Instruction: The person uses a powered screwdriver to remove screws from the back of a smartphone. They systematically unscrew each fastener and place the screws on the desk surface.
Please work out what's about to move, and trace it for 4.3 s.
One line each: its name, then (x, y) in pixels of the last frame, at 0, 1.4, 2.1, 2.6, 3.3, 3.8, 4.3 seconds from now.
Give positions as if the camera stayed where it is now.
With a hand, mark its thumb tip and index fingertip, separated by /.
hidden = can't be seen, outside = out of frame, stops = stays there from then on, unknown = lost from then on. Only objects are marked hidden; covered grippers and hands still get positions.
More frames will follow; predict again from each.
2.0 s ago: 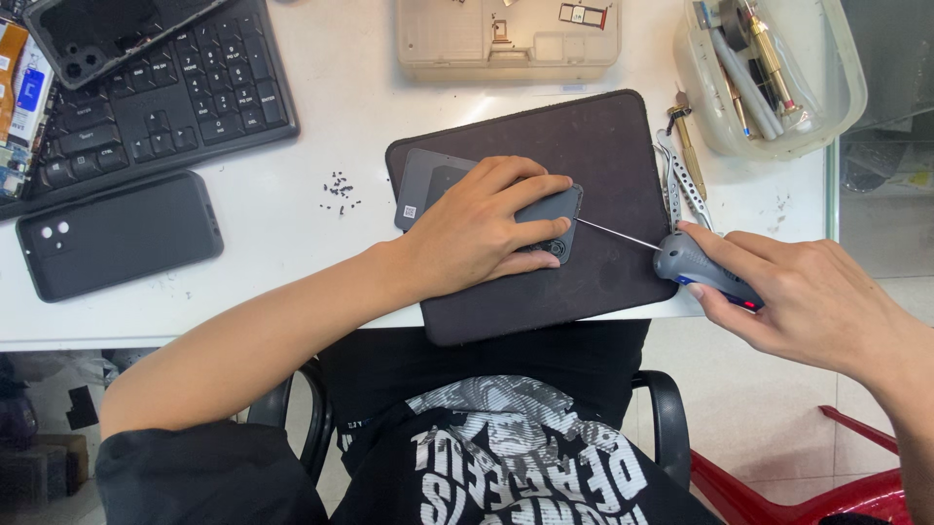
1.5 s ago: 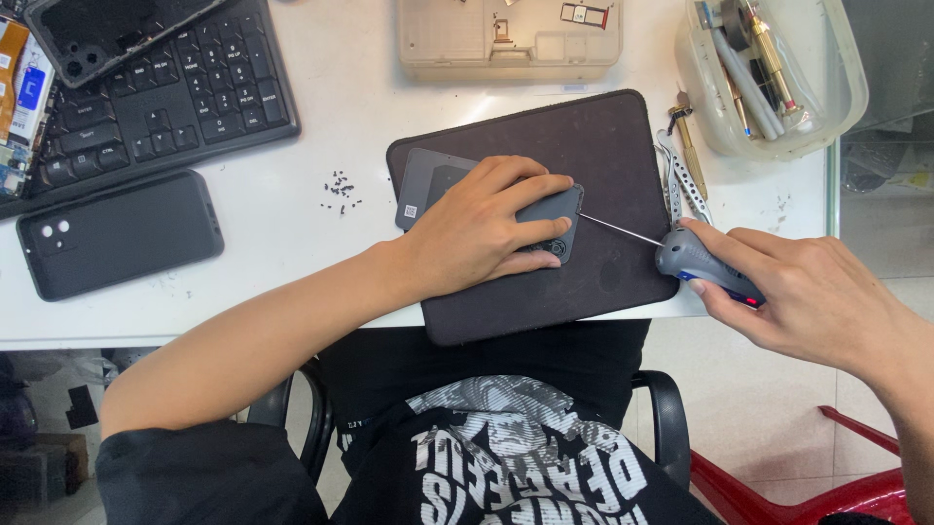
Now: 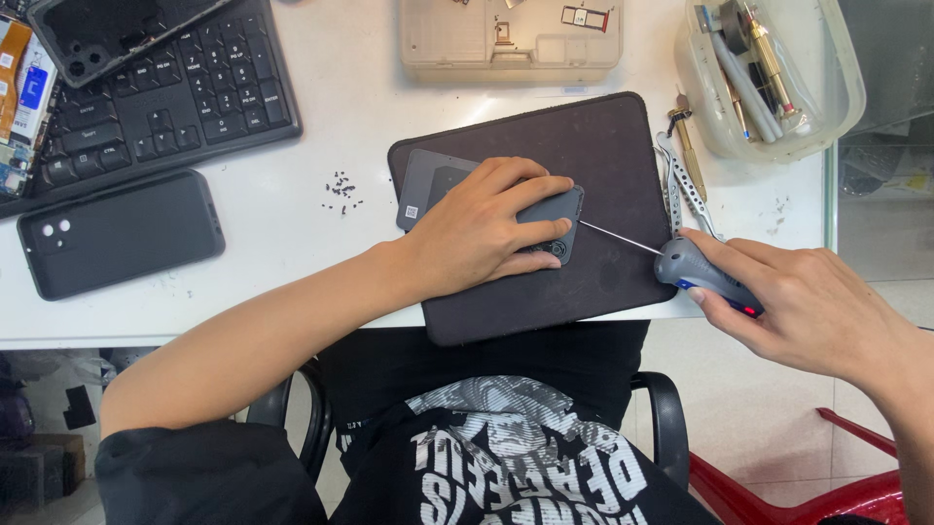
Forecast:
gray electric screwdriver: (698, 271) (689, 288) (621, 326) (669, 307) (701, 269) stops
left hand: (555, 270)/(562, 231) (573, 275)/(570, 199) (364, 178)/(397, 171) (330, 201)/(334, 168) (556, 267)/(564, 200) (555, 266)/(566, 216) (555, 268)/(567, 218)
right hand: (693, 299)/(687, 230) (691, 310)/(685, 250) (620, 349)/(610, 286) (672, 324)/(666, 265) (700, 294)/(691, 224) (699, 294)/(697, 223) (690, 295)/(689, 231)

